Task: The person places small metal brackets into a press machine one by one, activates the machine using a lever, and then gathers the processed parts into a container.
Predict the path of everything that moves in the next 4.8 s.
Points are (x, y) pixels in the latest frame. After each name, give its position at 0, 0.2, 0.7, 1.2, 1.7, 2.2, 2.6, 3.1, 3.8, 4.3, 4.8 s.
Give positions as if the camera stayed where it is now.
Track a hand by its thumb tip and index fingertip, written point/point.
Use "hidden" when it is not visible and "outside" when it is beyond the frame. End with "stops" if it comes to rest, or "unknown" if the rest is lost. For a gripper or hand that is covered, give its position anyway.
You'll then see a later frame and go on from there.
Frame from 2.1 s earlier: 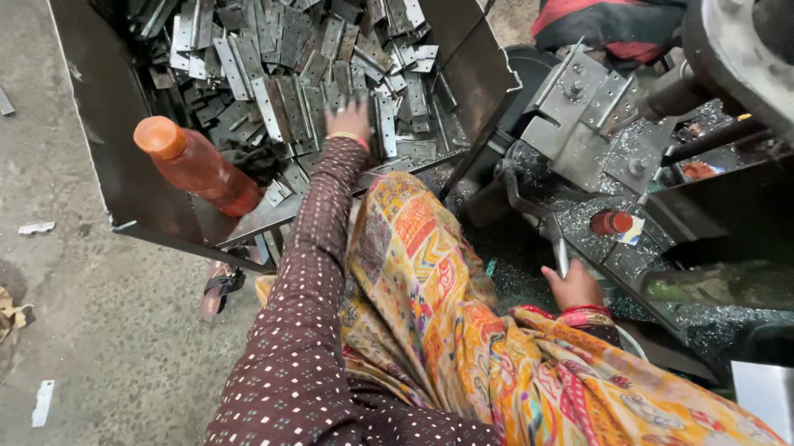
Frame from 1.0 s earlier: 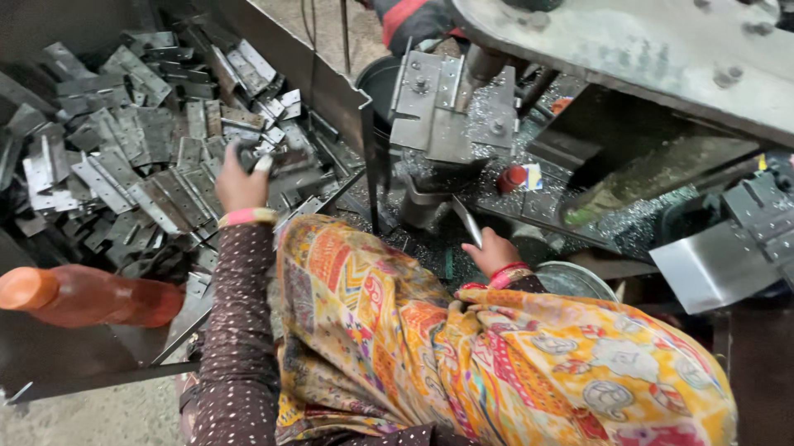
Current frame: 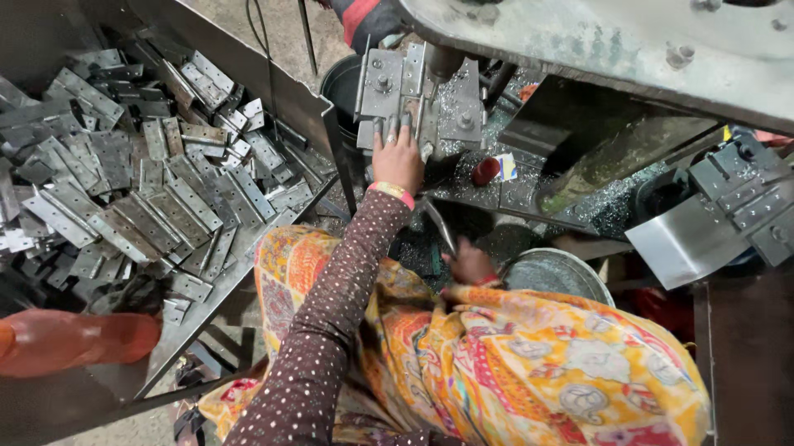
bent metal lever handle: (440, 227) (439, 224) (445, 221) (448, 220) (446, 225) (443, 231) (442, 220) (443, 220) (441, 213) stops
rust-stained steel hinge bracket: (414, 124) (411, 122) (415, 103) (416, 88) (416, 88) (413, 81) (412, 102) (417, 148) (432, 149) (389, 120) (410, 117)
left hand: (413, 152)/(409, 138) (413, 159)/(411, 145) (417, 136)/(414, 128) (420, 127)/(419, 119) (420, 128)/(419, 123) (415, 115)/(415, 116) (413, 140)/(412, 136) (418, 154)/(421, 142) (412, 163)/(417, 149) (397, 131)/(396, 111) (414, 151)/(410, 128)
right hand: (443, 252)/(461, 244) (440, 252)/(459, 242) (445, 248)/(463, 239) (446, 246)/(466, 237) (444, 247)/(463, 240) (442, 253)/(461, 248) (441, 245)/(461, 238) (440, 246)/(462, 238) (439, 238)/(460, 231) stops

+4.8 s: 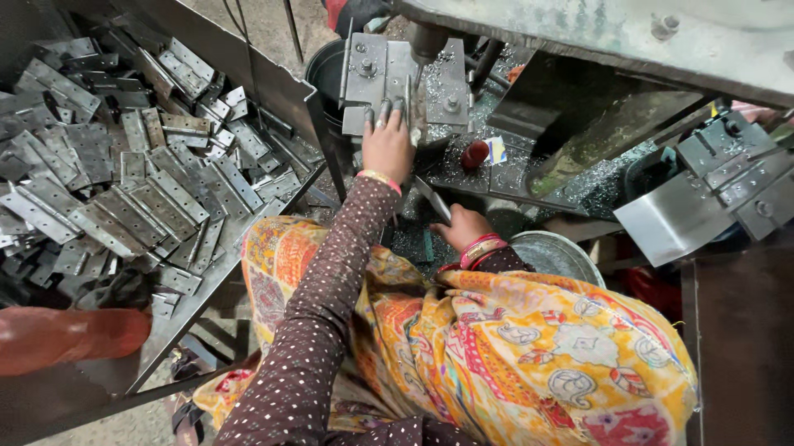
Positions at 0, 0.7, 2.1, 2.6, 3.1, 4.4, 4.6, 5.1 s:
bent metal lever handle: (434, 201) (438, 196) (438, 213) (438, 215) (451, 213) (443, 207) stops
rust-stained steel hinge bracket: (399, 104) (400, 89) (404, 67) (402, 63) (419, 59) (403, 67) (403, 67) (405, 50)
steel hinge bracket: hidden hidden hidden hidden hidden (372, 111) (403, 124) (404, 105)
left hand: (405, 139)/(400, 115) (405, 124)/(401, 112) (408, 116)/(409, 112) (406, 101)/(405, 98) (420, 103)/(416, 101) (361, 133)/(357, 90) (419, 156)/(400, 131) (416, 139)/(405, 111)
right hand: (432, 227)/(454, 219) (438, 225)/(459, 215) (440, 240)/(456, 232) (439, 239)/(458, 234) (453, 240)/(470, 232) (442, 232)/(463, 224) stops

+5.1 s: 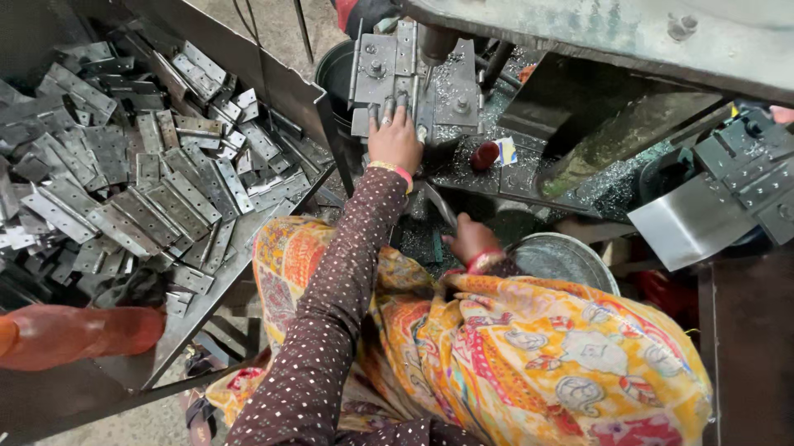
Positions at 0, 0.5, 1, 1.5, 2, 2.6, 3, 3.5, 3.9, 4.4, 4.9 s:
steel hinge bracket: (404, 104) (402, 100) (401, 97) (406, 74) (407, 65) (404, 86) (429, 145) (400, 113) stops
left hand: (417, 139)/(405, 110) (408, 139)/(401, 116) (407, 129)/(401, 116) (410, 113)/(406, 104) (408, 110)/(407, 105) (411, 126)/(407, 114) (409, 156)/(409, 143) (406, 132)/(389, 113) (413, 151)/(404, 122) (408, 148)/(402, 122) (404, 141)/(400, 122)

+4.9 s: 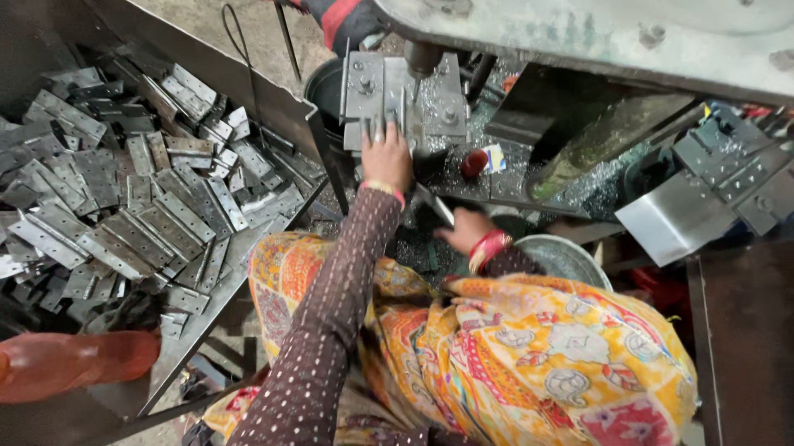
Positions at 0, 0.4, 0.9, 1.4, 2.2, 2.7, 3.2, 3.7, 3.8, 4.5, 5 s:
bent metal lever handle: (437, 207) (437, 217) (437, 214) (441, 212) (448, 212) (452, 207) (452, 211) (452, 211) (451, 212) (444, 212) (441, 212)
steel hinge bracket: (395, 114) (396, 100) (396, 74) (395, 67) (401, 71) stops
steel hinge bracket: hidden hidden hidden hidden hidden (195, 202) (196, 200) (205, 179) (208, 177) (317, 108) (384, 124)
left hand: (400, 144)/(395, 126) (403, 142)/(397, 128) (404, 127)/(402, 116) (404, 109)/(402, 104) (391, 116)/(390, 111) (242, 208)/(202, 190) (250, 204)/(207, 195) (230, 193)/(214, 181) (225, 192)/(215, 180) (321, 142)/(296, 101) (386, 151)/(362, 121)
right hand: (437, 235)/(458, 224) (439, 247)/(459, 237) (440, 249)/(460, 240) (442, 240)/(462, 233) (447, 240)/(468, 233) (452, 233)/(476, 228) (452, 235)/(474, 231) (452, 236)/(473, 231) (451, 237)/(473, 232) (444, 237)/(464, 230) (440, 238)/(460, 230)

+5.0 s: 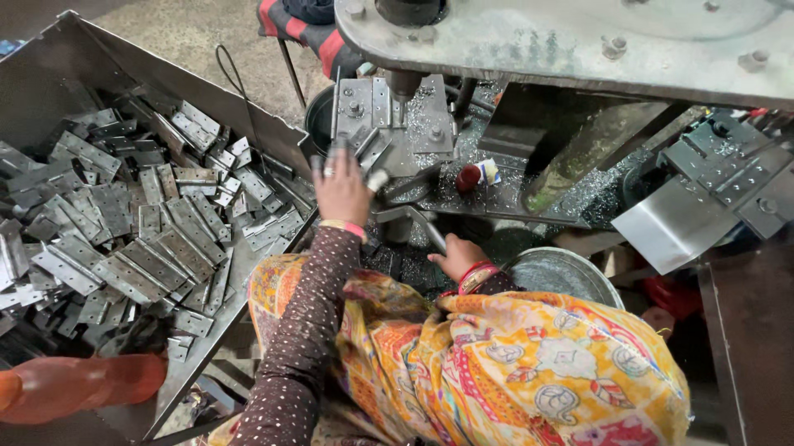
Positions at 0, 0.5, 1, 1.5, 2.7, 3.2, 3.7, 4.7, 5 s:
steel hinge bracket: (370, 151) (390, 155) (388, 144) (387, 141) (383, 122) (383, 116) (381, 111) (381, 106) (393, 111)
left hand: (373, 176)/(350, 149) (407, 186)/(392, 161) (398, 172)/(389, 155) (394, 167)/(389, 153) (392, 153)/(390, 149) (394, 153)/(391, 148) (390, 149)/(389, 140) (384, 132)/(384, 130) (391, 133)/(389, 122)

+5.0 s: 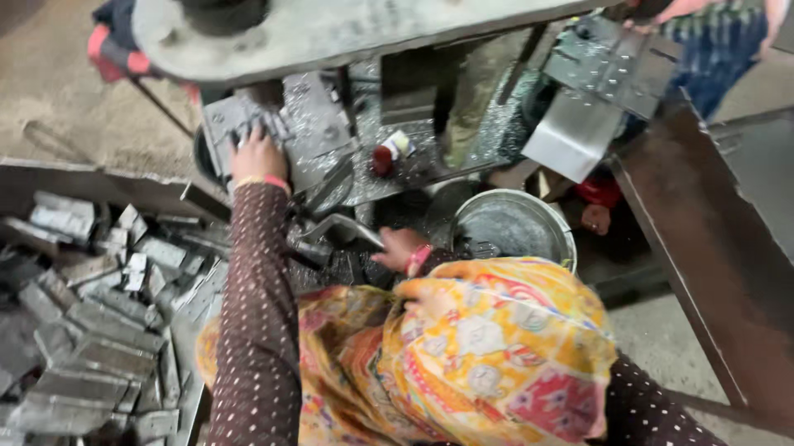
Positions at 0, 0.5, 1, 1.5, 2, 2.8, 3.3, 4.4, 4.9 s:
steel hinge bracket: (270, 121) (308, 176) (262, 171) (282, 164) (277, 160) (271, 153) (264, 135) (248, 131) (248, 131)
left hand: (279, 145)/(273, 133) (296, 205)/(288, 187) (284, 169)/(277, 156) (311, 188)/(285, 166) (297, 182)/(282, 165) (289, 174)/(278, 162) (289, 166)/(282, 156) (232, 218)/(218, 208) (86, 389)/(33, 409)
right hand: (373, 256)/(387, 241) (365, 246)/(382, 231) (366, 246)/(383, 232) (371, 250)/(386, 231) (381, 258)/(392, 238) (377, 256)/(389, 240) (371, 254)/(385, 237) (382, 251)/(400, 235) (385, 247)/(404, 229)

